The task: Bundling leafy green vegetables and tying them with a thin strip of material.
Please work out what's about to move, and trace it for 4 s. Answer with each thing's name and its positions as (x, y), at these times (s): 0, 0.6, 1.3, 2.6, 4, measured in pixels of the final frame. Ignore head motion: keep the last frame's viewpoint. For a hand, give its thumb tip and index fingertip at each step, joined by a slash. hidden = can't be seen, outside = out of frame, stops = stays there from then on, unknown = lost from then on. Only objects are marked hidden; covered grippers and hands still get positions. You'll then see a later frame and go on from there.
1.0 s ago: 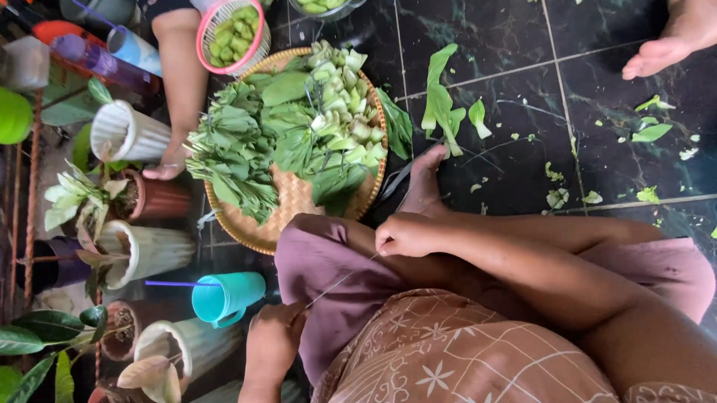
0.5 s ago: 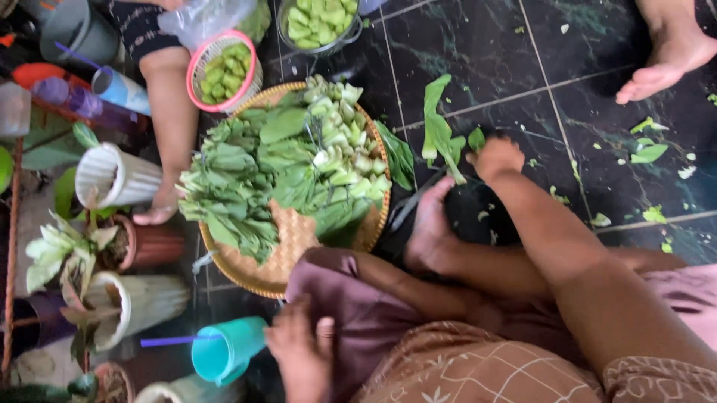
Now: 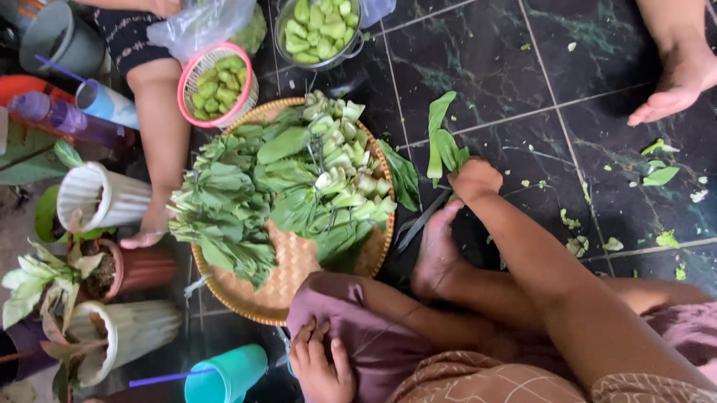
bunch of leafy greens: (450, 151) (483, 110) (445, 124) (375, 308) (349, 390)
dark green leaf: (402, 176) (402, 176) (402, 176) (402, 176) (343, 345)
left hand: (335, 340)/(325, 323) (332, 336)/(324, 320) (324, 341)/(313, 322) (382, 306)/(391, 296) (337, 390)/(357, 360)
right hand: (449, 175)/(473, 171) (482, 127)/(490, 125) (439, 150)/(443, 143) (389, 153)/(386, 149) (366, 389)/(347, 373)

